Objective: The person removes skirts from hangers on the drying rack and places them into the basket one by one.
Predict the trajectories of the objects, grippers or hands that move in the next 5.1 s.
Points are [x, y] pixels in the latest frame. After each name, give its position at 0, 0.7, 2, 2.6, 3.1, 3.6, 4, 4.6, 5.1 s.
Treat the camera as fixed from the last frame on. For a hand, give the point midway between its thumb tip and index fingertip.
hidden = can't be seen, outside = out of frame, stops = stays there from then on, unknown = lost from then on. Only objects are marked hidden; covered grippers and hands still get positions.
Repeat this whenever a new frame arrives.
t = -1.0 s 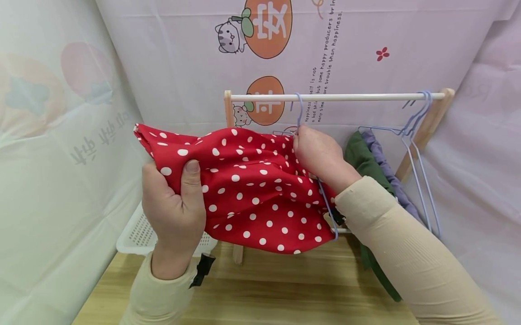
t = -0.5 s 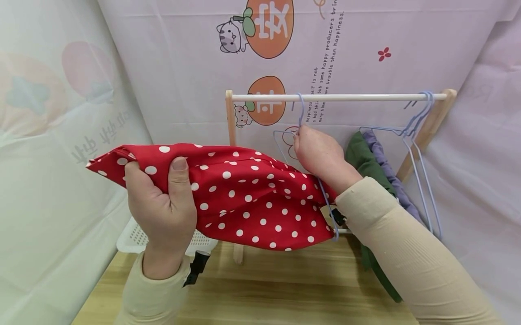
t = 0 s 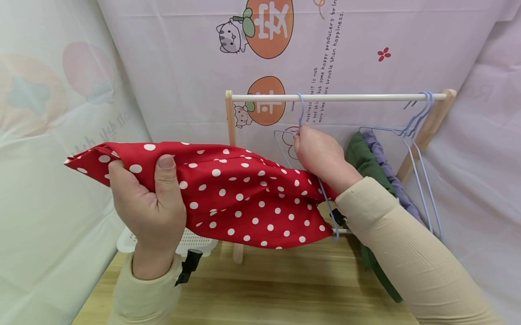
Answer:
red polka-dot skirt: [221, 192] [214, 191] [210, 197] [199, 201] [195, 203] [194, 204] [191, 206] [186, 208] [186, 210]
left hand: [166, 154] [153, 152] [147, 151] [134, 155] [129, 157] [125, 158] [121, 159] [116, 159] [115, 160]

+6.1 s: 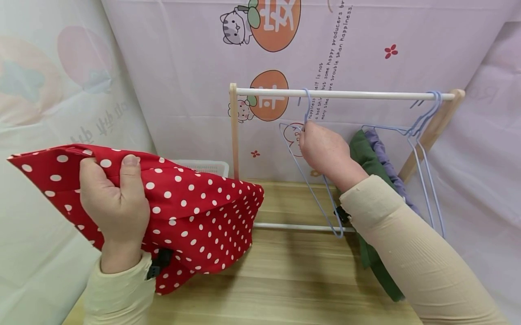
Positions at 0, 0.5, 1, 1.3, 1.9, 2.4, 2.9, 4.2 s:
red polka-dot skirt: [171, 215] [177, 215] [187, 218] [199, 226] [216, 248] [217, 249] [220, 253] [218, 247]
left hand: [129, 159] [145, 159] [162, 158] [176, 160] [200, 169] [201, 180] [206, 190] [212, 169]

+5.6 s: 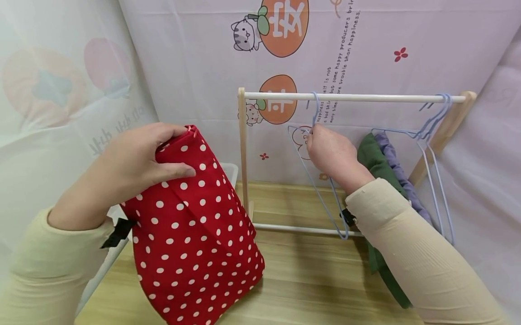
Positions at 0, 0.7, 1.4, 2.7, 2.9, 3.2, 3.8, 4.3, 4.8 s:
red polka-dot skirt: [194, 230] [190, 224] [183, 226] [173, 231] [170, 232] [179, 217] [165, 218] [156, 191] [149, 167]
left hand: [196, 153] [182, 141] [177, 136] [175, 150] [178, 149] [179, 144] [155, 125] [124, 98] [110, 72]

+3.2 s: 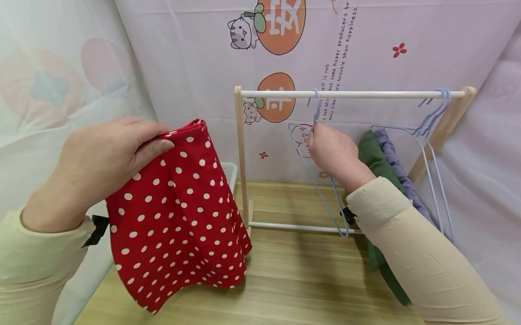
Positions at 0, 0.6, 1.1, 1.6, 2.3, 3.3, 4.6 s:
red polka-dot skirt: [175, 217] [162, 218] [152, 192] [146, 167] [183, 149] [202, 159] [186, 185]
left hand: [174, 144] [150, 125] [118, 98] [104, 72] [143, 58] [149, 102] [140, 145]

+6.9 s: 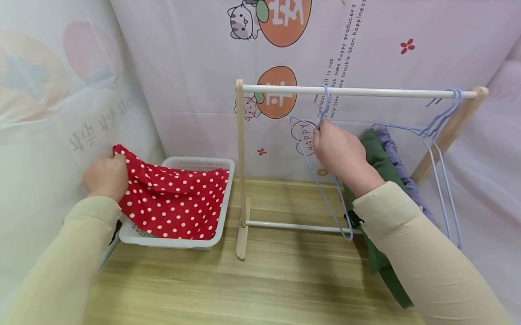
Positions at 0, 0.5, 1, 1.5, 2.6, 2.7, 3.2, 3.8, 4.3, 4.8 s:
red polka-dot skirt: [173, 199] [175, 204] [179, 205] [187, 206] [197, 200] [196, 201] [196, 200] [197, 202] [196, 202] [181, 203]
left hand: [125, 167] [144, 166] [162, 170] [180, 172] [217, 197] [219, 199] [221, 207] [224, 212] [226, 212] [227, 187]

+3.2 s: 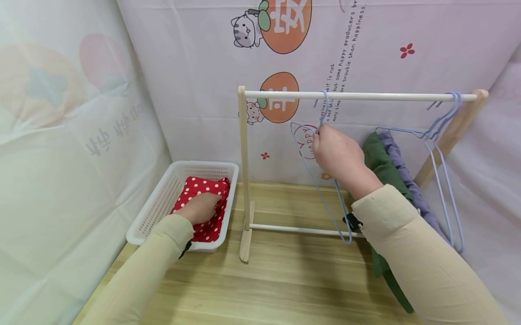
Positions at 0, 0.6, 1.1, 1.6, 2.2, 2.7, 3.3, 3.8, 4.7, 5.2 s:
red polka-dot skirt: [200, 202] [201, 204] [201, 204] [184, 205] stops
light blue wire hanger: [336, 184] [336, 185] [336, 184] [336, 185] [336, 185] [336, 186] [336, 185] [334, 185] [322, 187] [311, 187]
left hand: [225, 210] [228, 215] [230, 214] [231, 190] [239, 157] [256, 150] [257, 151] [254, 151] stops
right hand: [323, 138] [323, 139] [324, 139] [324, 139] [323, 139] [324, 139] [323, 140] [322, 141] [308, 141] [296, 141]

